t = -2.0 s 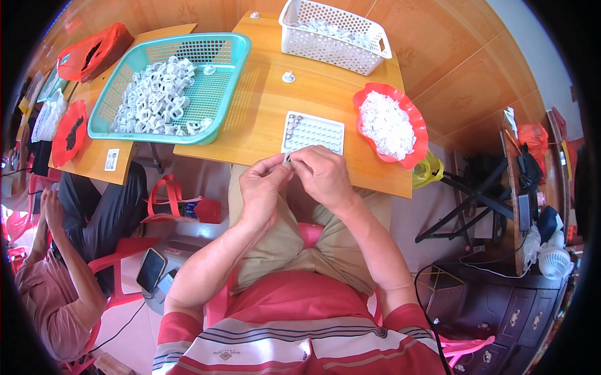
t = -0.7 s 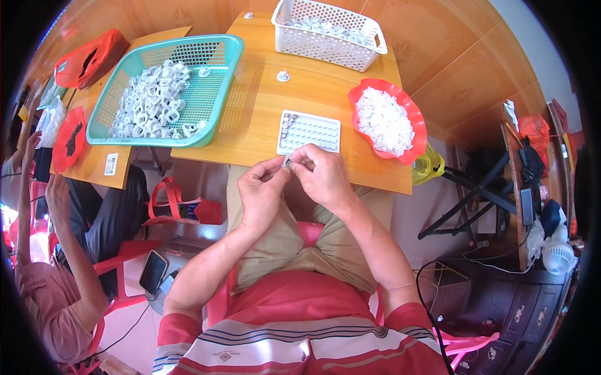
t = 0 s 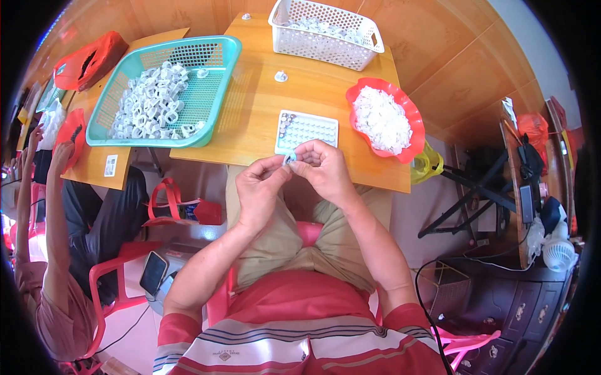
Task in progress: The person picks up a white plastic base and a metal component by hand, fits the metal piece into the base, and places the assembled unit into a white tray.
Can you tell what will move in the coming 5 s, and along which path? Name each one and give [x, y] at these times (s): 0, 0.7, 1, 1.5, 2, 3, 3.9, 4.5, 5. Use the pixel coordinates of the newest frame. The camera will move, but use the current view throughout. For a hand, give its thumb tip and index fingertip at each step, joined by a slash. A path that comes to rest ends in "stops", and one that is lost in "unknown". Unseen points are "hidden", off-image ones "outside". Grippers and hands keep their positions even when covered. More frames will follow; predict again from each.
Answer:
round white plastic base: [289, 158] [294, 162] [293, 163] [294, 165] [293, 165] [299, 171] [300, 175] stops
left hand: [286, 168]/[284, 158] [289, 168]/[289, 158] [289, 168]/[289, 158] [290, 167]/[289, 159] [288, 169]/[288, 162] [298, 171]/[297, 166] [300, 176]/[299, 169] stops
right hand: [293, 163]/[297, 154] [299, 163]/[297, 159] [298, 165]/[297, 160] [301, 166]/[297, 163] [301, 169]/[297, 167] [369, 129]/[366, 120] [374, 123]/[374, 120] [381, 118]/[379, 121] [379, 127]/[377, 122]

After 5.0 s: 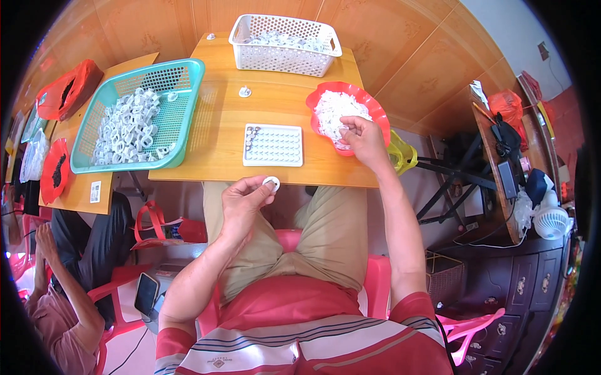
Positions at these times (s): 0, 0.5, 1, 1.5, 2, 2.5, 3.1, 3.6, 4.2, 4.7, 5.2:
small translucent white plastic insert: [344, 130] [338, 137] [311, 149] [298, 160] [297, 163] [286, 169] [278, 183] [280, 183] [280, 183] [281, 184] hidden
right hand: [343, 128]/[340, 123] [338, 134]/[336, 130] [313, 151]/[310, 140] [300, 161]/[298, 156] [297, 160]/[294, 156] [291, 168]/[289, 165] [281, 181]/[279, 178] stops

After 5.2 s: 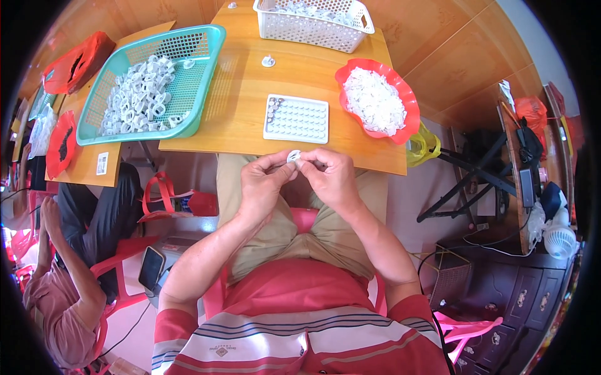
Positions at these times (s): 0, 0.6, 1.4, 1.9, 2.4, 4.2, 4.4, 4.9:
round white plastic base: [294, 157] [299, 161] [321, 26] hidden hidden hidden hidden hidden
round white plastic base: hidden hidden hidden hidden hidden [301, 141] [306, 152] [306, 159]
left hand: [292, 165]/[292, 152] [294, 164]/[296, 154] [316, 30]/[312, 23] [188, 56]/[185, 49] [189, 73]/[191, 61] [298, 160]/[287, 157] [303, 162]/[294, 156] [302, 167]/[296, 156]
right hand: [303, 161]/[302, 159] [304, 160]/[301, 159] [316, 164]/[311, 160] [312, 172]/[307, 167] [306, 178]/[302, 173] [311, 143]/[304, 135] [318, 150]/[309, 143] [317, 153]/[311, 154]

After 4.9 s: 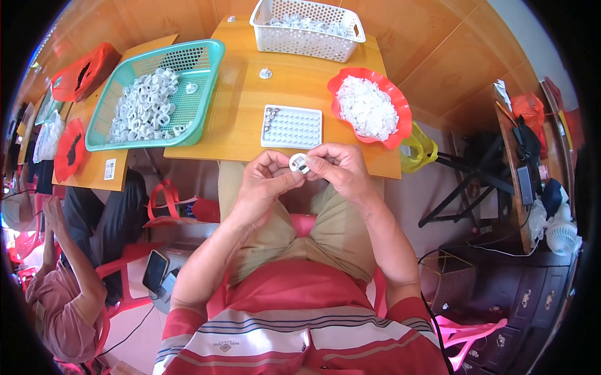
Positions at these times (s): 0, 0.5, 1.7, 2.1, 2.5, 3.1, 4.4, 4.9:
round white plastic base: [300, 164] [299, 169] [304, 184] [298, 177] [296, 175] [288, 170] [282, 162] [283, 163]
small silver button cell: hidden hidden hidden hidden hidden hidden [294, 145] [290, 161]
left hand: [296, 172]/[290, 162] [298, 177]/[294, 162] [303, 189]/[304, 171] [300, 185]/[299, 169] [295, 179]/[295, 169] [288, 172]/[286, 163] [278, 165]/[280, 158] [280, 166]/[280, 158]
right hand: [309, 158]/[304, 160] [308, 160]/[305, 166] [308, 174]/[307, 171] [305, 174]/[305, 172] [302, 170]/[301, 169] [288, 114]/[282, 110] [297, 145]/[296, 140] [294, 161]/[292, 156]

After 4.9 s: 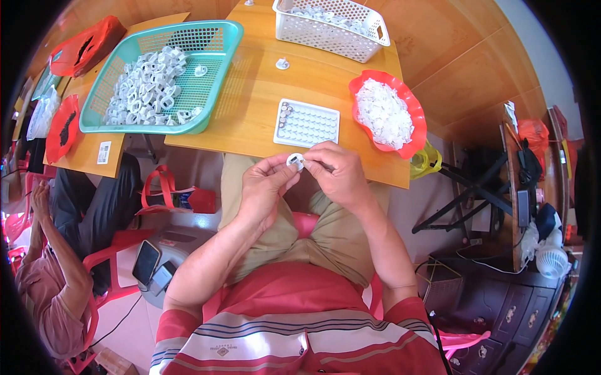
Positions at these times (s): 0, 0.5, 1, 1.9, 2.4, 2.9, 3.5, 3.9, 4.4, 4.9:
small silver button cell: hidden hidden hidden hidden hidden hidden hidden hidden [309, 123] [302, 161]
right hand: [308, 162]/[306, 156] [309, 163]/[308, 158] [304, 164]/[303, 160] [306, 152]/[306, 145] [297, 114]/[295, 107] [296, 116]/[294, 109] [302, 117]/[303, 112] [304, 118]/[302, 117] [314, 126]/[313, 120] [309, 161]/[306, 156]

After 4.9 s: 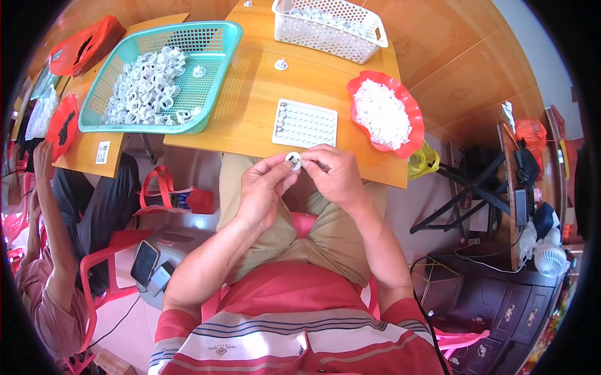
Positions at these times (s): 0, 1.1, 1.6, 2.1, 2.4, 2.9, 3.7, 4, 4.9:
right hand: [308, 161]/[305, 156] [303, 166]/[302, 161] [304, 167]/[303, 162] [306, 169]/[306, 164] [305, 168]/[306, 163] [304, 172]/[304, 170] [304, 164]/[306, 161] [302, 164]/[304, 162] [303, 171]/[300, 164]

